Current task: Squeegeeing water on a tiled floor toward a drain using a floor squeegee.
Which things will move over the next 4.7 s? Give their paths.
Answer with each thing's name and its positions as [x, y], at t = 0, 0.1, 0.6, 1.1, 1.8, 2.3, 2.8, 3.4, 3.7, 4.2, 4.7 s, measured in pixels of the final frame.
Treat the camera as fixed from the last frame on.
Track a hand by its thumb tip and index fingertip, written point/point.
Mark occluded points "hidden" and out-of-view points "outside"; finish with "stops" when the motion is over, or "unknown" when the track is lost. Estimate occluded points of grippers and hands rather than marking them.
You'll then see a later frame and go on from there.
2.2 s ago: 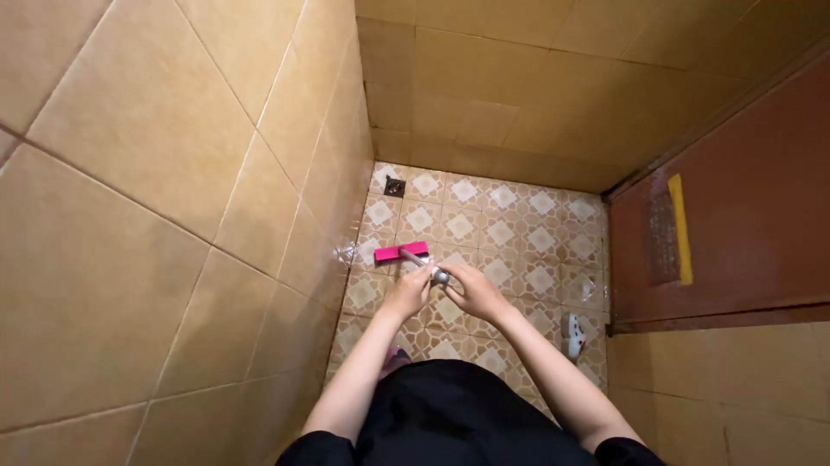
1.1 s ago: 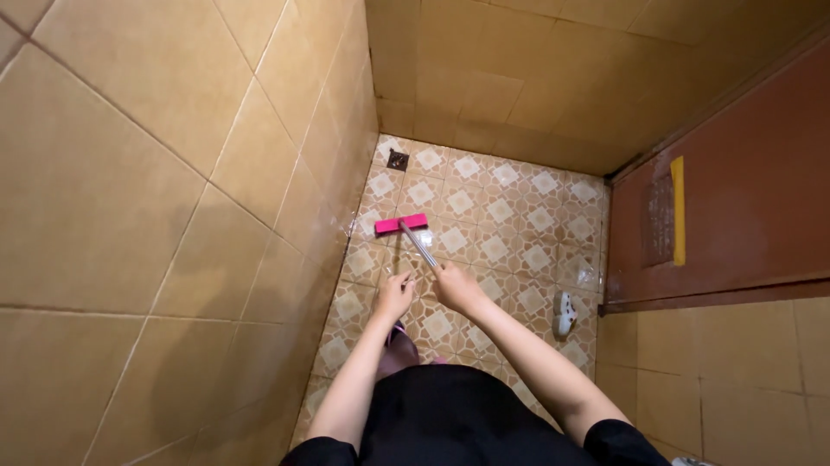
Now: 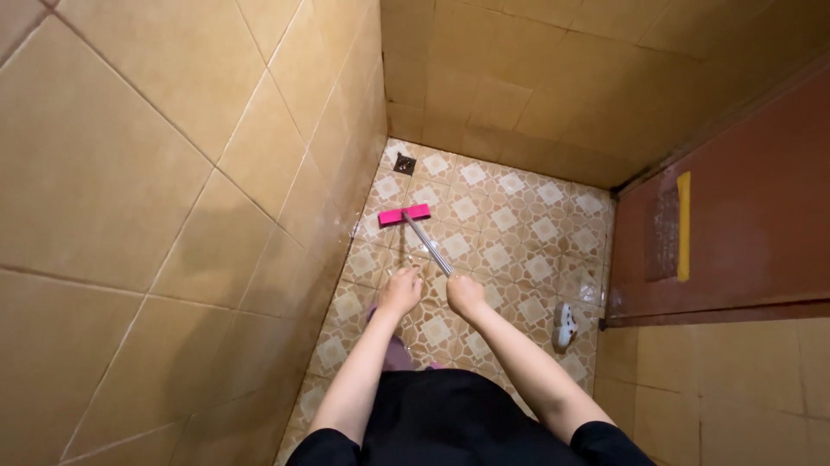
pink floor squeegee with metal handle: [407, 217] [407, 213] [406, 192] [400, 166] [398, 150] [397, 165] [397, 178] [390, 179] [390, 177] [394, 171] [395, 166]
left hand: [421, 277]/[419, 266] [421, 271]/[417, 258] [412, 249]/[410, 241] [395, 223]/[394, 213] [399, 212]/[398, 199] [402, 223]/[402, 214] [405, 239]/[404, 228] [401, 245]/[398, 235] [398, 242]/[397, 229] [400, 234]/[397, 224] [394, 226]/[392, 218]
right hand: [454, 285]/[455, 284] [455, 280]/[455, 276] [448, 258]/[448, 257] [434, 236]/[434, 235] [436, 230]/[435, 226] [438, 240]/[437, 236] [441, 250]/[439, 245] [435, 248]/[431, 240] [433, 243]/[431, 238] [431, 241]/[430, 237] [429, 232]/[429, 230]

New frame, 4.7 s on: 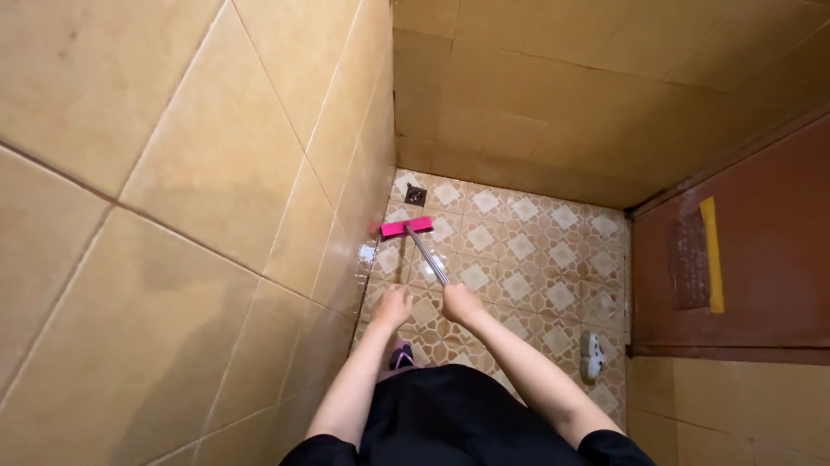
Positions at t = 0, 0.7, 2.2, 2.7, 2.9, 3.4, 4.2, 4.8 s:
pink floor squeegee with metal handle: [409, 229] [409, 210] [418, 196] [416, 201] [418, 198] [421, 191] [426, 175] [428, 178]
left hand: [412, 295]/[409, 285] [408, 275]/[404, 263] [411, 256]/[407, 246] [411, 255]/[409, 248] [412, 254]/[410, 248] [414, 255]/[413, 248] [415, 265]/[411, 258] [420, 261]/[415, 256]
right hand: [451, 300]/[450, 296] [438, 289]/[446, 282] [451, 273]/[450, 267] [449, 270]/[449, 267] [444, 272]/[445, 268] [444, 269]/[445, 266] [449, 263]/[450, 256] [452, 269]/[453, 262]

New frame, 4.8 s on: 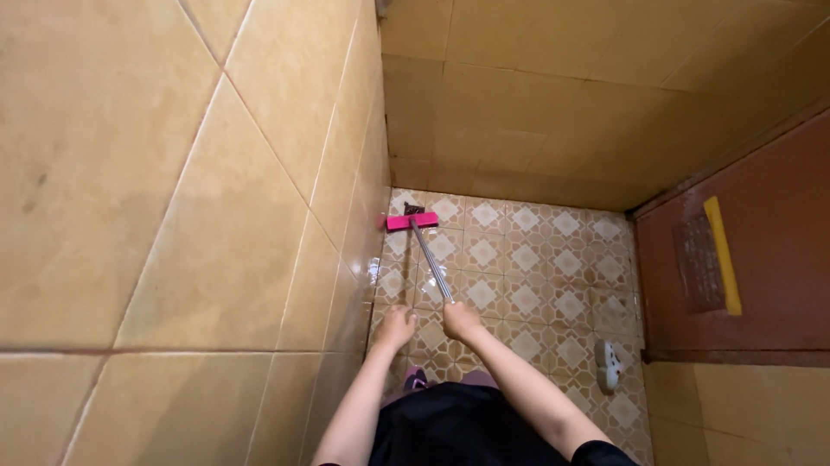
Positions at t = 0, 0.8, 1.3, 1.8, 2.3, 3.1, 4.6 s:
pink floor squeegee with metal handle: [414, 224] [408, 249] [411, 248] [412, 245] [416, 231] [416, 223] [423, 228]

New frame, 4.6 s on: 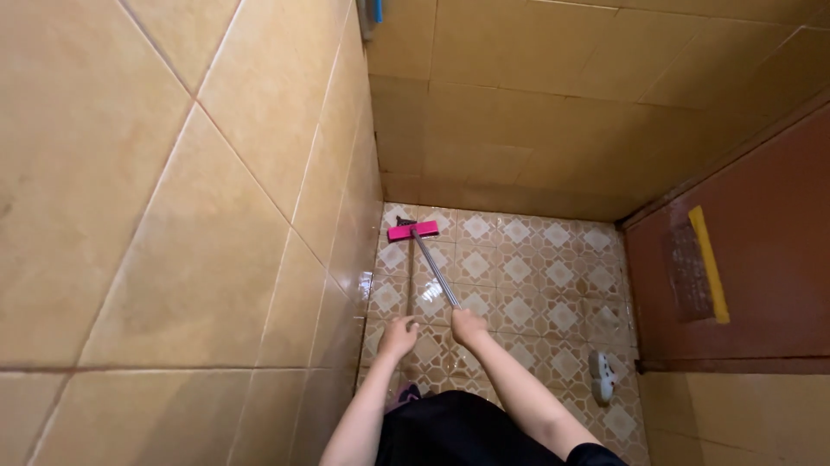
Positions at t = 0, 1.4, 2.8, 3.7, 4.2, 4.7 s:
pink floor squeegee with metal handle: [415, 234] [412, 272] [414, 251] [409, 259] [414, 269] [415, 263]
left hand: [418, 323]/[414, 314] [428, 336]/[425, 328] [420, 339]/[417, 331] [430, 330]/[426, 322] stops
right hand: [459, 318]/[458, 312] [460, 346]/[459, 344] [463, 335]/[461, 326] [459, 334]/[458, 330] [459, 322]/[460, 323] [451, 322]/[453, 317]

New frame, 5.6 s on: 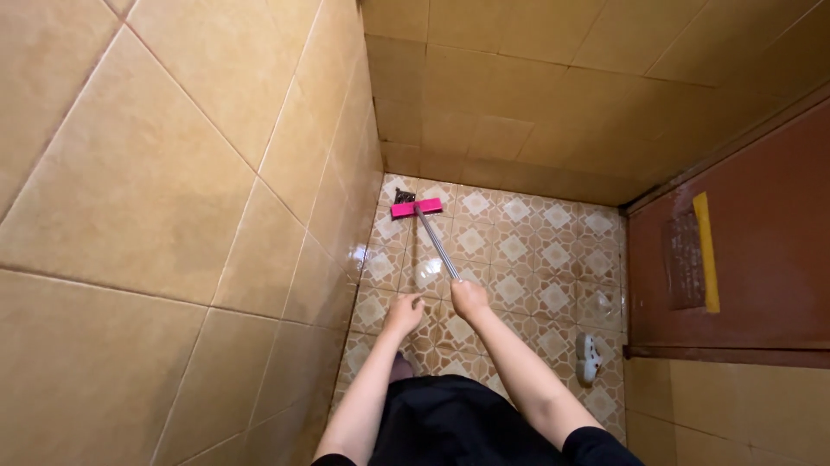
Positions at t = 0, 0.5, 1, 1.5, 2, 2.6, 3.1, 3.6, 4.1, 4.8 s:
pink floor squeegee with metal handle: [419, 211] [417, 221] [417, 237] [424, 250] [427, 251] [432, 238] [438, 233] [439, 227] [441, 232] [441, 246]
left hand: [423, 301]/[421, 293] [430, 302]/[426, 295] [437, 305]/[432, 297] [434, 303]/[429, 294] [436, 302]/[432, 295] [437, 300]/[434, 293] [440, 297]/[437, 291] [430, 302]/[428, 294] [439, 301]/[437, 294] [442, 301]/[438, 294]
right hand: [459, 287]/[458, 288] [456, 292]/[455, 293] [460, 304]/[459, 307] [464, 313]/[464, 315] [465, 314]/[465, 315] [466, 309]/[466, 310] [472, 308]/[471, 306] [473, 306]/[472, 304] [477, 304]/[476, 304] [480, 310]/[479, 309]

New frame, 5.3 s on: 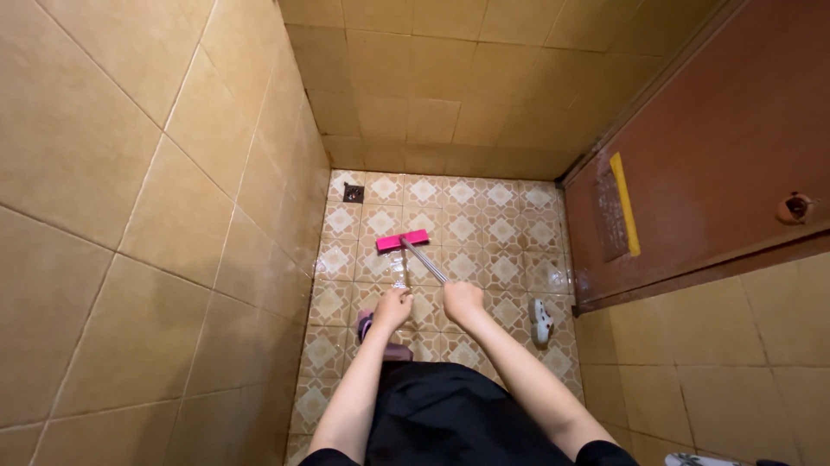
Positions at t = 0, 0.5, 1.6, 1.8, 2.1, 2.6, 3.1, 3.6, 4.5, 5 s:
pink floor squeegee with metal handle: [405, 242] [400, 233] [390, 184] [386, 176] [383, 168] [380, 163] [386, 168] [396, 180] [407, 190] [418, 186]
left hand: [413, 292]/[410, 285] [413, 292]/[409, 285] [398, 252]/[395, 247] [395, 244]/[392, 240] [389, 240]/[385, 236] [383, 239]/[382, 234] [391, 248]/[388, 245] [406, 252]/[404, 247] [420, 249]/[419, 242] [426, 240]/[425, 234]
right hand: [451, 293]/[451, 293] [452, 294]/[449, 290] [433, 253]/[432, 251] [429, 250]/[427, 248] [423, 247]/[422, 244] [424, 237]/[422, 236] [434, 241]/[434, 243] [446, 249]/[446, 250] [460, 247]/[460, 251] [466, 239]/[465, 243]

